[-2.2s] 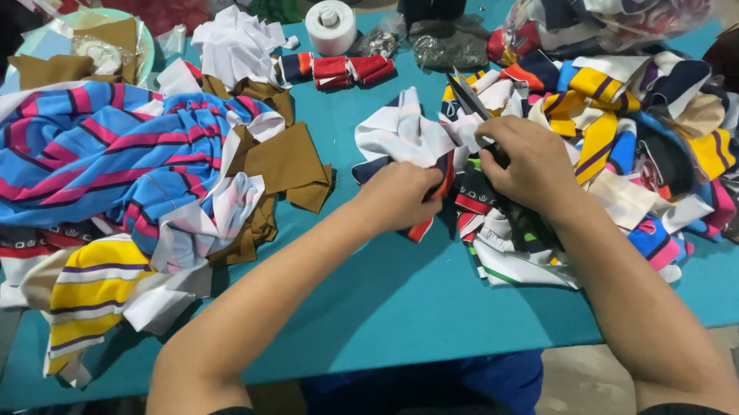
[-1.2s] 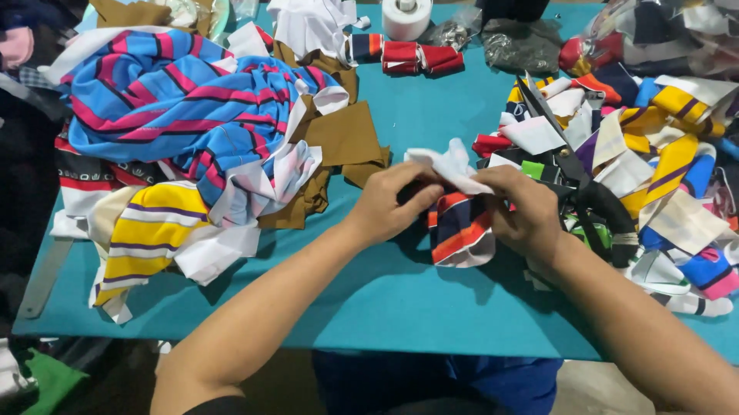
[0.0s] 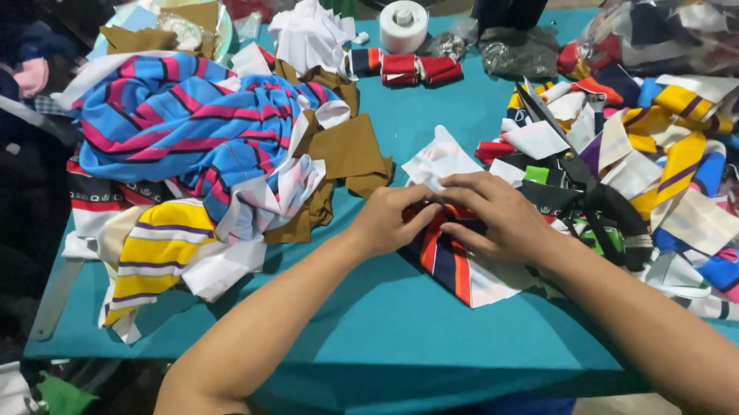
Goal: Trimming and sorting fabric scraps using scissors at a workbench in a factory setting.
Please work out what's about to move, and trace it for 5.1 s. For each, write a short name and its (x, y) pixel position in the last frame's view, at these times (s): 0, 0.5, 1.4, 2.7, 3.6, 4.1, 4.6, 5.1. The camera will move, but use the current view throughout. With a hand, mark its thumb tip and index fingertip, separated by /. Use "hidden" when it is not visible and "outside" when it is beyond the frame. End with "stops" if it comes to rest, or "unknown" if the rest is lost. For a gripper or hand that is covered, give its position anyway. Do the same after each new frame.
left hand: (439, 206)/(440, 200) (440, 209)/(440, 204) (443, 209)/(441, 207) (447, 215)/(436, 208) (447, 214)/(431, 208) (455, 209)/(434, 208) (453, 218)/(430, 215) (451, 215)/(428, 214)
right hand: (443, 227)/(437, 195) (449, 224)/(441, 200) (457, 225)/(446, 205) (477, 197)/(459, 198) (475, 198)/(460, 196) (464, 204)/(453, 199) (469, 201)/(456, 199) (475, 200)/(462, 200)

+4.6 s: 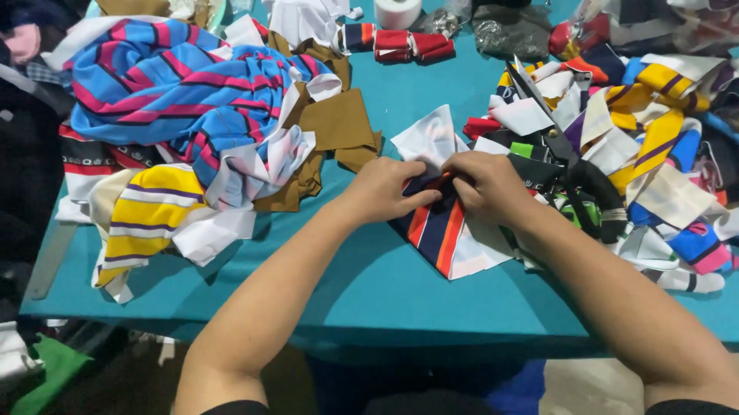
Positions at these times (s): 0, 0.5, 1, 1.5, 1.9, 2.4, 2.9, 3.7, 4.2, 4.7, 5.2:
navy and orange striped fabric with white edges: (442, 202) (448, 203) (448, 202) (449, 199) (445, 190) (456, 184) (435, 167) (428, 171) (448, 160) (457, 146) (452, 150)
left hand: (439, 191)/(418, 188) (438, 189)/(416, 187) (429, 181)/(428, 174) (423, 175)/(442, 138) (426, 163)/(426, 97) (440, 176)/(448, 150) (418, 135)/(399, 101) (344, 113)/(341, 112) (390, 61)/(399, 10) (457, 157)/(438, 145) (420, 164)/(418, 127)
right hand: (457, 176)/(444, 175) (463, 175)/(450, 176) (483, 188)/(479, 158) (502, 160)/(477, 127) (457, 177)/(447, 155) (483, 137)/(492, 153) (453, 207)/(436, 178) (479, 209)/(446, 176) (466, 193)/(452, 176) (486, 144)/(475, 143) (501, 175)/(495, 133)

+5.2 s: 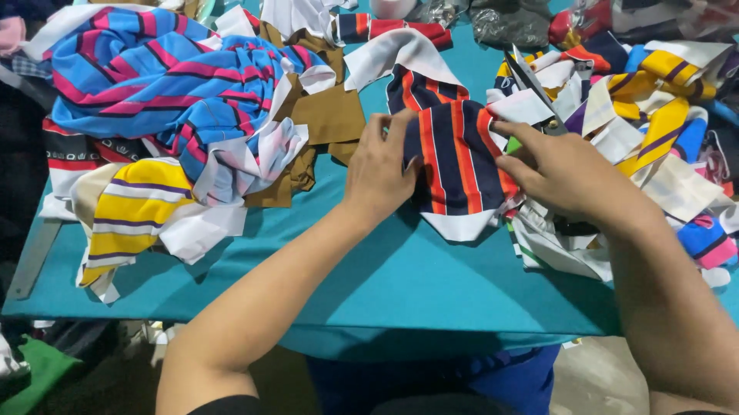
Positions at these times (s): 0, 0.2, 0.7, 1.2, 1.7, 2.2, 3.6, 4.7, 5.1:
navy and orange striped fabric with white edges: (448, 138) (446, 135) (426, 129) (426, 129) (426, 129) (426, 129) (440, 142) (451, 135) (452, 141)
large black scissors with cloth-wrapped handle: (553, 127) (553, 127) (554, 128) (562, 96) (420, 137) (386, 157) (520, 95) (576, 85) (569, 90)
left hand: (417, 156)/(413, 117) (447, 202)/(453, 176) (456, 237)/(470, 179) (457, 238)/(470, 178) (421, 152)/(441, 167) (396, 117)/(428, 151) (456, 205)/(457, 175) (481, 256)/(492, 235) (519, 263)/(521, 245)
right hand: (500, 166)/(493, 124) (558, 152)/(551, 97) (543, 146)/(568, 124) (577, 126)/(588, 81) (450, 164)/(434, 104) (445, 176)/(435, 124) (513, 147)/(522, 104) (543, 126)/(575, 77) (531, 128)/(564, 83)

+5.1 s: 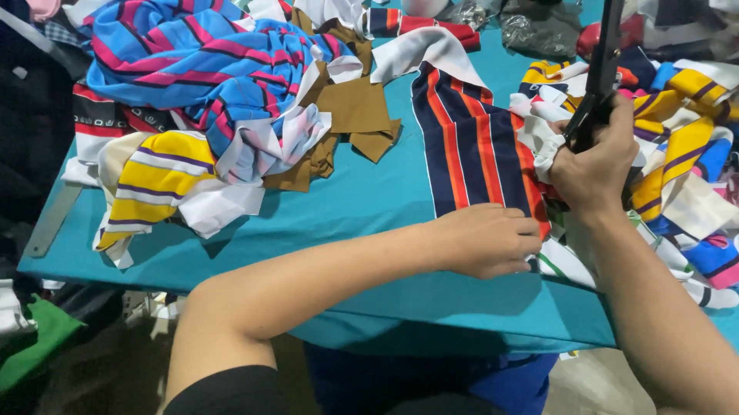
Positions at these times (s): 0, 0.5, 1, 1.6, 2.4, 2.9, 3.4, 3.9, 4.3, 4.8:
navy and orange striped fabric with white edges: (471, 144) (480, 154) (451, 113) (445, 110) (437, 98) (431, 102) (436, 92) (437, 100) (437, 97) (440, 91)
large black scissors with cloth-wrapped handle: (596, 101) (586, 103) (517, 107) (545, 104) (513, 130) (553, 131) (523, 120) (532, 125) (523, 120) (537, 153)
left hand: (526, 270)/(529, 253) (472, 143)/(473, 107) (426, 68)/(421, 52) (422, 162)/(400, 149) (423, 138)/(442, 108) (447, 154)/(461, 141) (444, 146)/(456, 125) (451, 158)/(466, 126) (450, 159)/(461, 118) (457, 125)/(470, 102)
right hand: (551, 138)/(588, 97) (543, 141)/(583, 97) (493, 166)/(520, 120) (496, 149)/(535, 106) (496, 149)/(466, 163) (513, 182)/(538, 145) (514, 162)/(507, 151) (526, 162)/(511, 149) (508, 161)/(527, 137) (589, 180)/(523, 234)

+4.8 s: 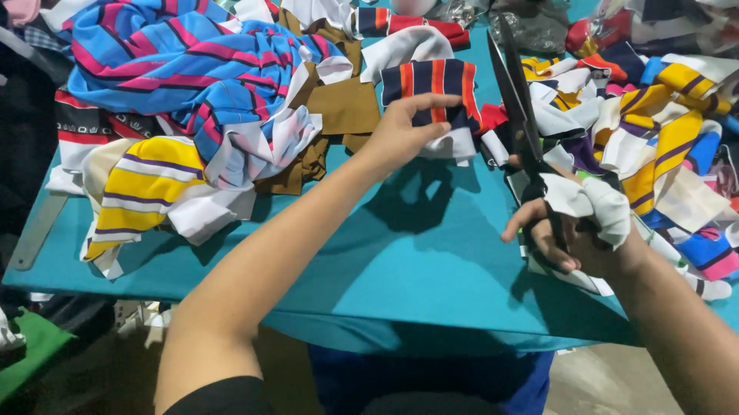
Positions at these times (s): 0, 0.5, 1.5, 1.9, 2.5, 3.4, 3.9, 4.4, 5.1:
navy and orange striped fabric with white edges: (430, 90) (428, 80) (430, 76) (431, 76) (428, 76) (422, 78) (421, 77) (420, 82) (420, 85)
large black scissors with cloth-wrapped handle: (529, 150) (489, 222) (445, 174) (450, 175) stops
left hand: (448, 123)/(460, 100) (428, 107)/(423, 68) (414, 102)/(408, 58) (417, 107)/(412, 59) (414, 104)/(409, 55) (419, 115)/(411, 55) (413, 97)/(409, 57) (422, 115)/(415, 57) (426, 124)/(418, 57)
right hand: (580, 176)/(517, 231) (552, 282)/(516, 329) (445, 196)/(479, 249) (445, 206)/(488, 251) (441, 212)/(485, 258) (464, 233)/(441, 209) (461, 226)/(441, 212) (458, 235)/(441, 210) (457, 234)/(441, 209)

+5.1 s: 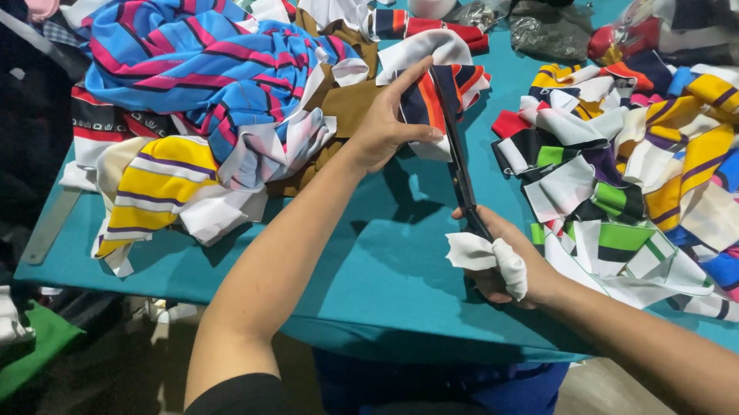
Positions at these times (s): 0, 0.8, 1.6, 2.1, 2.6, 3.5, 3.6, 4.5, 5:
navy and orange striped fabric with white edges: (436, 92) (437, 96) (434, 97) (438, 97) (446, 98) (465, 122) (470, 127) (465, 141) (447, 111)
large black scissors with cloth-wrapped handle: (463, 187) (466, 186) (518, 204) (598, 64) (539, 75) (572, 94) (552, 114) (630, 93) (623, 96)
left hand: (441, 132)/(435, 63) (446, 140)/(435, 63) (395, 76)/(415, 68) (437, 127)/(457, 104) (443, 135)/(468, 110) (464, 185)/(500, 183) (461, 198)/(495, 204) (416, 79)/(424, 73) outside
right hand: (469, 245)/(453, 218) (473, 245)/(455, 219) (535, 273)/(535, 209) (584, 162)/(620, 72) (551, 149)/(563, 78) (548, 169)/(580, 92) (555, 185)/(561, 109) (565, 121)/(640, 69) (558, 125)/(633, 74)

